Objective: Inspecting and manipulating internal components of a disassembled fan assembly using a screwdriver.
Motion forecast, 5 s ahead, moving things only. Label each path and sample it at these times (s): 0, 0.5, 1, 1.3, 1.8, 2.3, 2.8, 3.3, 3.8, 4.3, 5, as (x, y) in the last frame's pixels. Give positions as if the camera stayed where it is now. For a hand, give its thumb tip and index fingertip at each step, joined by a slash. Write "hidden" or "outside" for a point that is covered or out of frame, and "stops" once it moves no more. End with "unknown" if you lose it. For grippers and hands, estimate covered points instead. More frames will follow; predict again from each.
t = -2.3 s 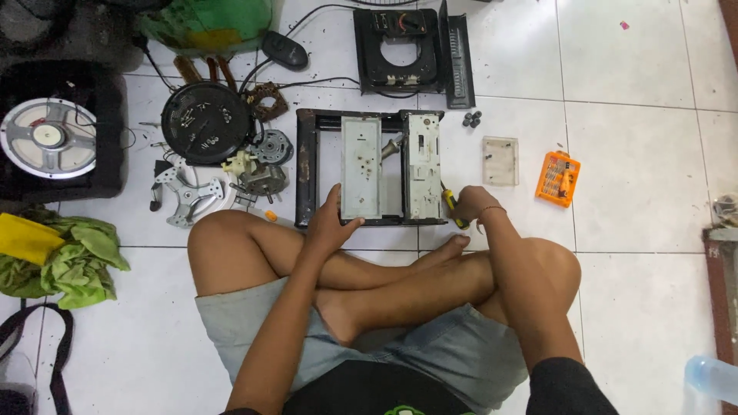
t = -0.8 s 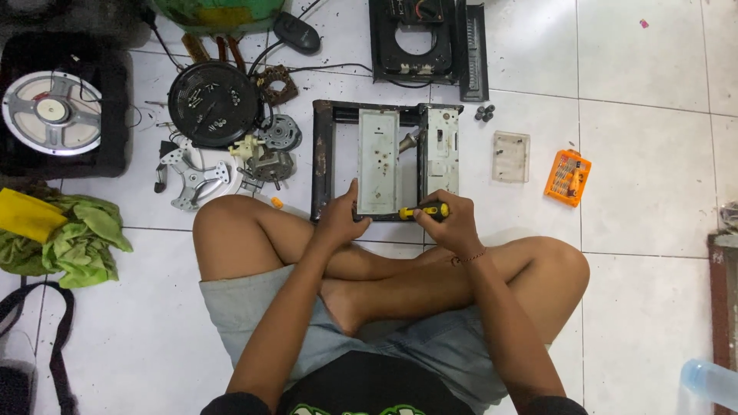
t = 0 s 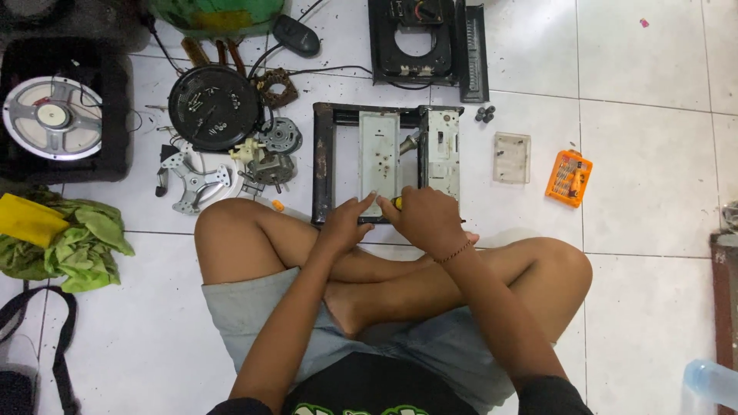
yellow and black screwdriver: (398, 203) (395, 209) (392, 214) hidden hidden hidden (387, 215) (386, 217) (385, 220) (400, 220) (402, 220)
left hand: (372, 230)/(374, 195) (371, 228)/(374, 194) (370, 228)/(366, 192) (374, 222)/(373, 211) (376, 221)/(375, 216) stops
right hand: (382, 201)/(413, 209) (398, 212)/(411, 214) (396, 212)/(413, 218) (385, 219)/(382, 214) (392, 213)/(387, 205) (404, 211)/(416, 214) (400, 213)/(403, 207) (389, 225)/(392, 201) (392, 223)/(405, 220) (406, 223)/(415, 218) (409, 224)/(417, 215)

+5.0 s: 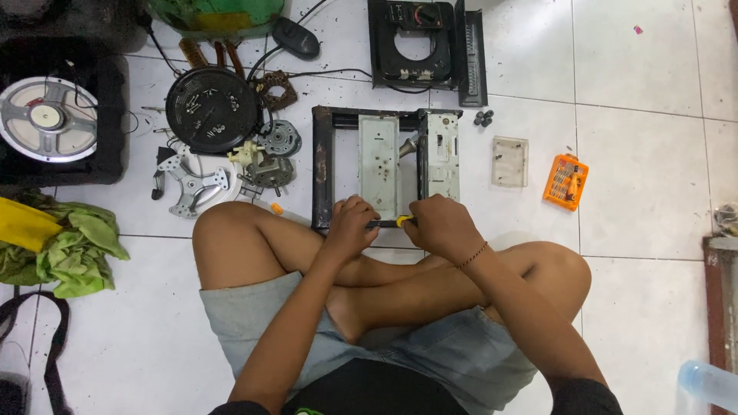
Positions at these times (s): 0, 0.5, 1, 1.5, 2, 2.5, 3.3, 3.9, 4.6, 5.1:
yellow and black screwdriver: (402, 221) (401, 222) (403, 221) (403, 221) (404, 221) (402, 219) (385, 224) (391, 223) (400, 220) (401, 220)
right hand: (410, 225)/(417, 216) (407, 224)/(415, 218) (410, 223)/(417, 216) (409, 222)/(418, 216) (413, 219)/(420, 215) (407, 221)/(414, 213) (401, 231)/(409, 232) (395, 224)/(406, 227) (406, 225)/(414, 219) (407, 224)/(416, 224)

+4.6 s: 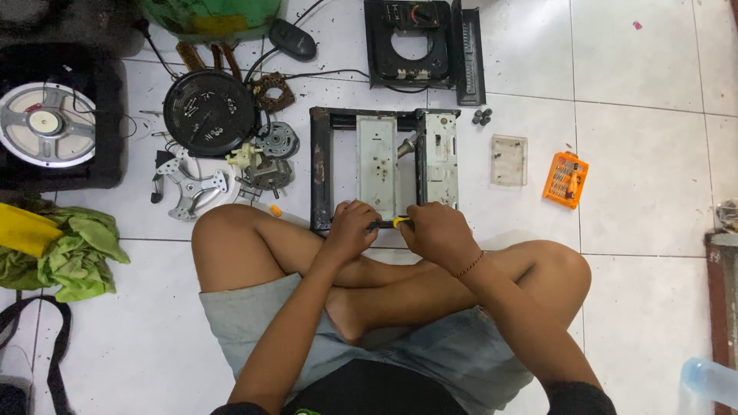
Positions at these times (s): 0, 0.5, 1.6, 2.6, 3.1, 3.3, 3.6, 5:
right hand: (407, 226)/(414, 220) (408, 225)/(416, 225) (406, 225)/(411, 213) (405, 225)/(415, 223) (404, 228)/(411, 218) (405, 228)/(408, 219) (401, 227)/(395, 219) (405, 226)/(414, 229)

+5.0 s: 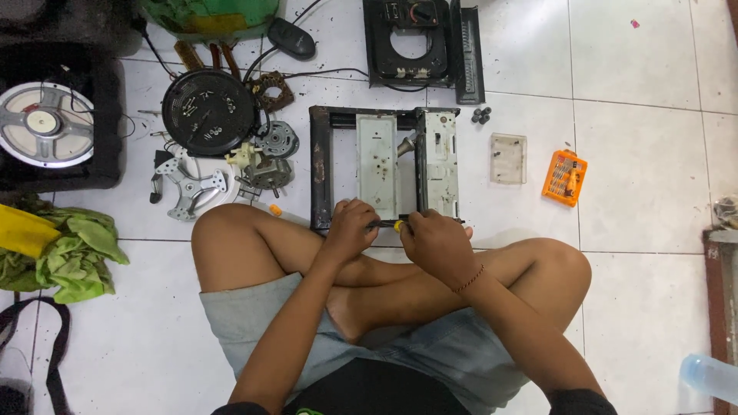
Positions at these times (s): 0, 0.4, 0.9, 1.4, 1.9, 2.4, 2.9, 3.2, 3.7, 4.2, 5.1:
yellow and black screwdriver: (400, 226) (398, 226) (396, 227) (394, 231) (397, 232) (415, 233) (432, 181) (430, 184) (418, 221) (411, 235) (396, 245)
right hand: (406, 225)/(415, 228) (404, 224)/(414, 229) (404, 233)/(410, 232) (407, 241)/(406, 245) (405, 241)/(412, 238) (423, 243)/(424, 232) (432, 186)/(440, 182) (431, 190)/(439, 184) (424, 228)/(428, 219) (417, 242)/(421, 231) (402, 262)/(411, 247)

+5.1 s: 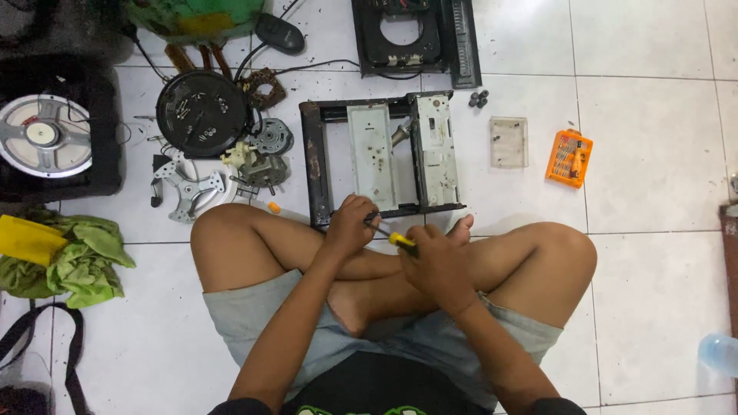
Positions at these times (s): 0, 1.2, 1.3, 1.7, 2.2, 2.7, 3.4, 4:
yellow and black screwdriver: (395, 239) (413, 233) (412, 233) (413, 234) (421, 228) (429, 242) (386, 239) (386, 239)
small screw: hidden hidden hidden hidden hidden hidden (381, 215) (471, 163)
right hand: (403, 255)/(411, 240) (420, 243)/(421, 230) (419, 243)/(421, 229) (417, 243)/(420, 229) (422, 238)/(429, 227) (444, 254)/(437, 241) (388, 220)/(384, 214) (468, 165)/(460, 160)

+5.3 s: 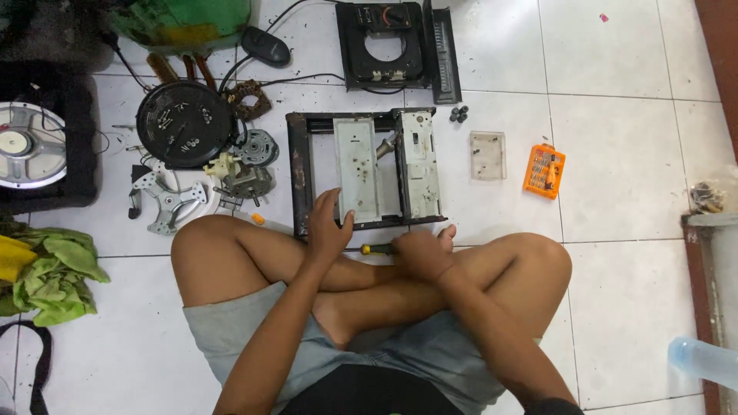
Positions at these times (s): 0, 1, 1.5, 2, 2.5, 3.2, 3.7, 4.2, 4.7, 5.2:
yellow and black screwdriver: (371, 249) (448, 221) (448, 220) (449, 219) (448, 219) hidden hidden hidden hidden hidden
left hand: (350, 208)/(339, 186) (359, 225)/(326, 184) (363, 224)/(326, 187) (363, 224)/(328, 189) (363, 224)/(328, 189) (361, 222)/(327, 189) stops
right hand: (402, 254)/(405, 253) (467, 223)/(472, 214) (467, 218)/(475, 211) (468, 218)/(475, 211) (466, 218)/(475, 212) (424, 215)/(445, 227) (425, 216)/(449, 213) (427, 219)/(443, 221) stops

